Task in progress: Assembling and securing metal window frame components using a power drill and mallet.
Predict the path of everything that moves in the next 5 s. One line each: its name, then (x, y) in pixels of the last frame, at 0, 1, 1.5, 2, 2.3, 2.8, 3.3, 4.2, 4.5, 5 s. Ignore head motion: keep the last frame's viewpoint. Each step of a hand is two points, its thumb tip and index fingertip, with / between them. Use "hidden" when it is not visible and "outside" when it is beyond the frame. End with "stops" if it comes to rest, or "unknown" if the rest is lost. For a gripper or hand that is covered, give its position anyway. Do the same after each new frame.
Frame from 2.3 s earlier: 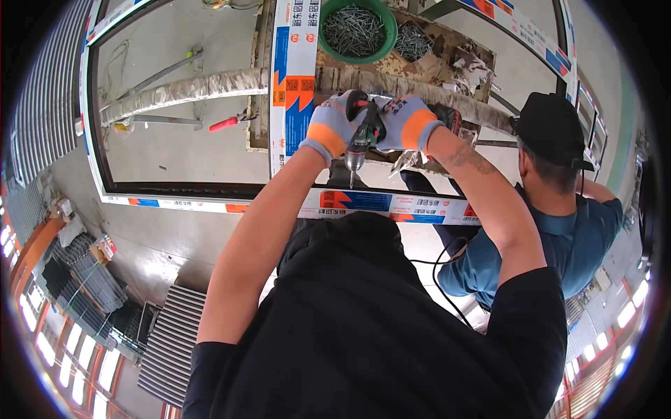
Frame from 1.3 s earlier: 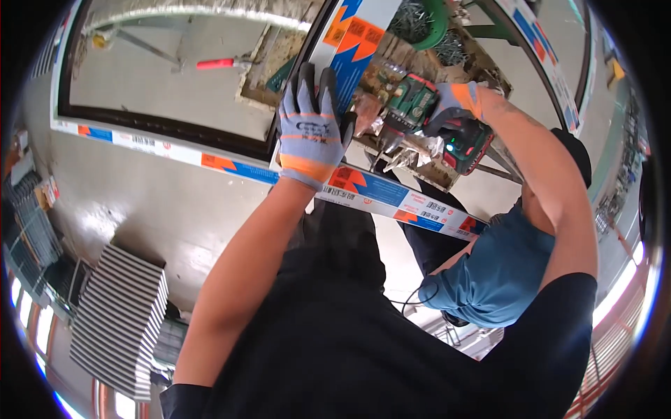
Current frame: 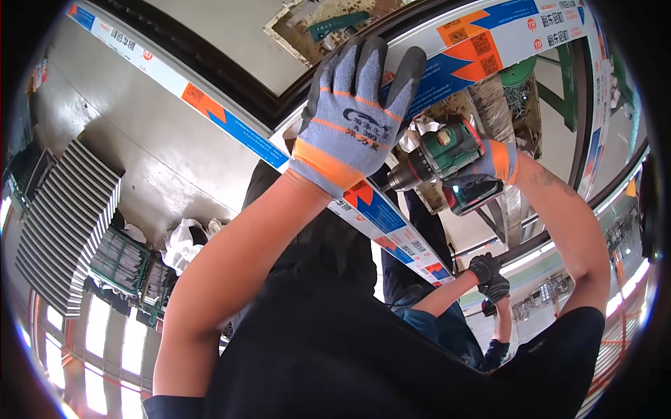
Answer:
green and red cordless drill: (449, 152) (436, 158) (411, 122) (438, 97) (439, 125) (414, 242) (333, 285) (339, 258) (324, 269) (315, 247)
left hand: (398, 113)/(419, 58) (401, 118)/(407, 51) (383, 112)/(385, 46) (391, 118)/(395, 47) (399, 116)/(389, 46) (334, 7)/(331, 7) (347, 29)/(339, 24) (343, 8)/(347, 8) (362, 65)/(362, 68) (350, 47)/(357, 52)
right hand: (450, 175)/(432, 153) (430, 173)/(419, 161) (410, 147)/(426, 123) (404, 83)/(409, 58) (414, 119)/(429, 98) (412, 243)/(435, 237) (323, 273)/(334, 277) (325, 246)/(340, 244) (312, 253)/(325, 252) (305, 234)/(319, 230)

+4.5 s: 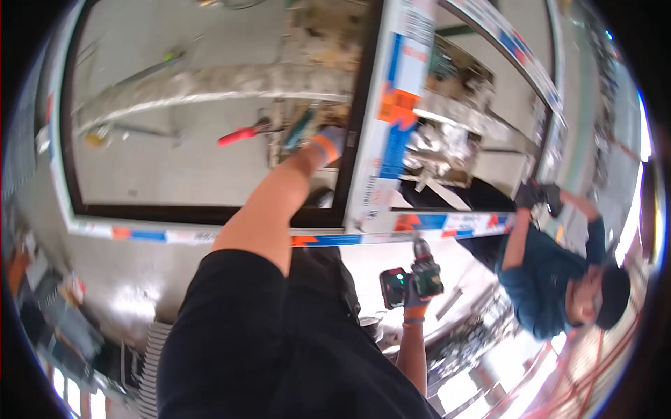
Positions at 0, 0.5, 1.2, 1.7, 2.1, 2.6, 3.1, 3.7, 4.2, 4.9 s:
green and red cordless drill: (423, 279) (406, 270) (414, 311) (421, 359) (412, 350) (416, 352) (413, 350) (416, 359) (422, 369) (419, 360)
metal twist drill bit: hidden hidden hidden (442, 352) (445, 364) (449, 362) (445, 362) (446, 364) (441, 367) (425, 365)
left hand: (339, 138)/(341, 139) (322, 133)/(327, 131) (373, 312)/(387, 273) (432, 364)/(438, 349) (441, 370)/(458, 350) (442, 368)/(454, 358) (440, 366)/(448, 360) (444, 369)/(448, 360) (443, 370)/(446, 360) (416, 366)/(430, 360)
right hand: (408, 275)/(415, 268) (394, 267)/(401, 258) (396, 308)/(407, 306) (406, 360)/(420, 344) (393, 348)/(409, 333) (398, 350)/(413, 340) (395, 347)/(409, 336) (402, 363)/(413, 351) (403, 361)/(417, 340) (405, 363)/(419, 342)

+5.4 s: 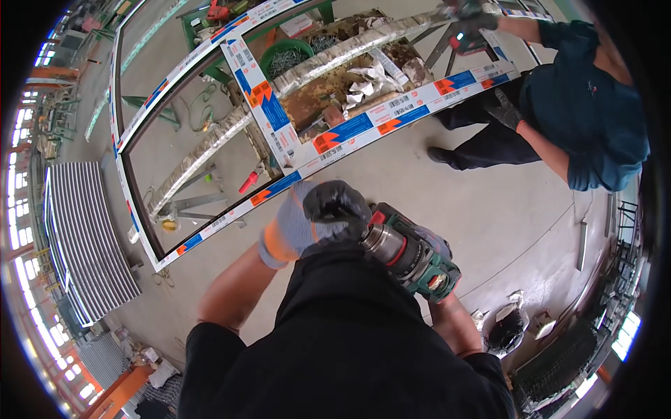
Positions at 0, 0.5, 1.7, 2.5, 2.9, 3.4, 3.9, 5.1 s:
green and red cordless drill: (415, 259) (405, 249) (392, 231) (400, 245) (392, 243) (384, 240) (380, 237) (350, 113)
metal twist drill bit: hidden hidden (341, 168) (368, 189) (354, 179) (344, 181) (344, 177) (313, 116)
left hand: (359, 229)/(358, 216) (362, 190)/(376, 187) (350, 165)/(367, 180) (399, 214)/(394, 198) (390, 198)/(380, 194) (380, 193)/(373, 198) (375, 190)/(368, 189) (240, 186)/(235, 182)
right hand: (388, 262)/(392, 233) (386, 243)/(391, 224) (378, 235)/(389, 209) (391, 219)/(387, 212) (378, 232)/(387, 215) (378, 228)/(387, 212) (370, 225)/(382, 208) (355, 109)/(352, 102)

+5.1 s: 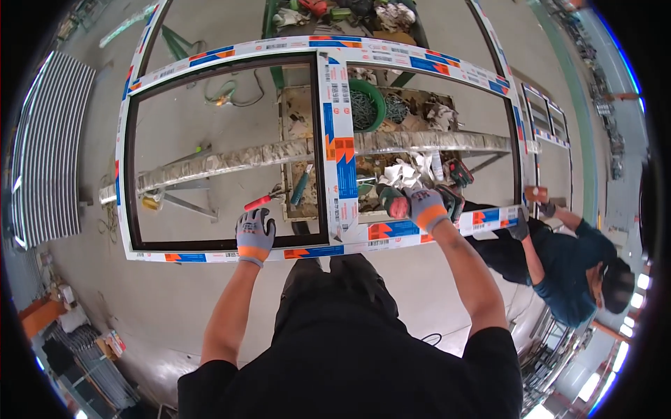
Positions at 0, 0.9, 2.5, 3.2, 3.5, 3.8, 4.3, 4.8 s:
left hand: (269, 220)/(264, 212) (253, 238)/(248, 229) (192, 355)/(190, 354) (79, 240)/(80, 242) (76, 203)/(77, 204) (83, 153)/(85, 153) (78, 99)/(83, 90) (104, 96)/(114, 98)
right hand: (408, 203)/(407, 193) (348, 190)/(343, 180) (124, 241)/(119, 228) (114, 201)/(118, 190) (121, 181)/(128, 172) (106, 130)/(112, 127) (91, 87)/(94, 87) (118, 91)/(116, 94)

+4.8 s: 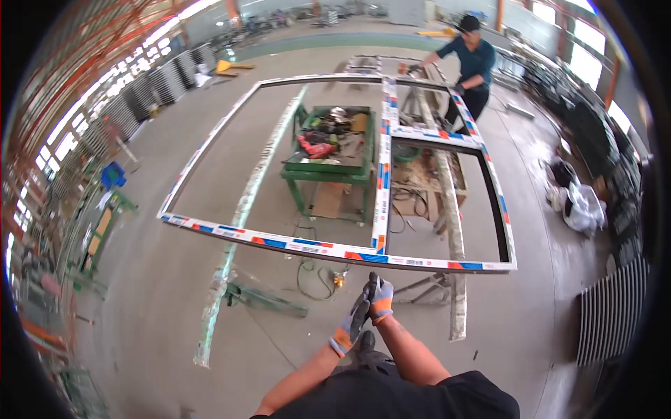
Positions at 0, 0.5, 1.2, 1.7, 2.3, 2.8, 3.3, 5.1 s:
large taped metal window frame: (385, 147) (385, 147) (385, 147) (385, 147) (385, 147) (385, 147) (391, 183) (392, 152)
left hand: (363, 303)/(370, 292) (358, 300)/(371, 296) (349, 299)/(365, 297) (352, 304)/(366, 303) (347, 301)/(363, 297) (283, 302)/(289, 307) (253, 369)/(256, 371) (242, 239)/(235, 249)
right hand: (372, 274)/(367, 288) (386, 275)/(379, 286) (371, 281)/(369, 290) (373, 287)/(370, 296) (374, 280)/(370, 288) (389, 291)/(393, 293) (355, 263)/(361, 243) (355, 267)/(358, 261)

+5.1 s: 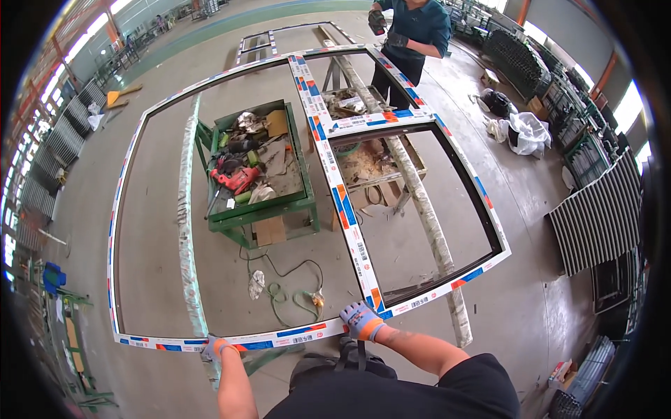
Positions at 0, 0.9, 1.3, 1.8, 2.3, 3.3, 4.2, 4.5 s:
large taped metal window frame: (325, 157) (324, 154) (329, 155) (331, 158) (324, 154) (310, 135) (327, 152) (323, 153)

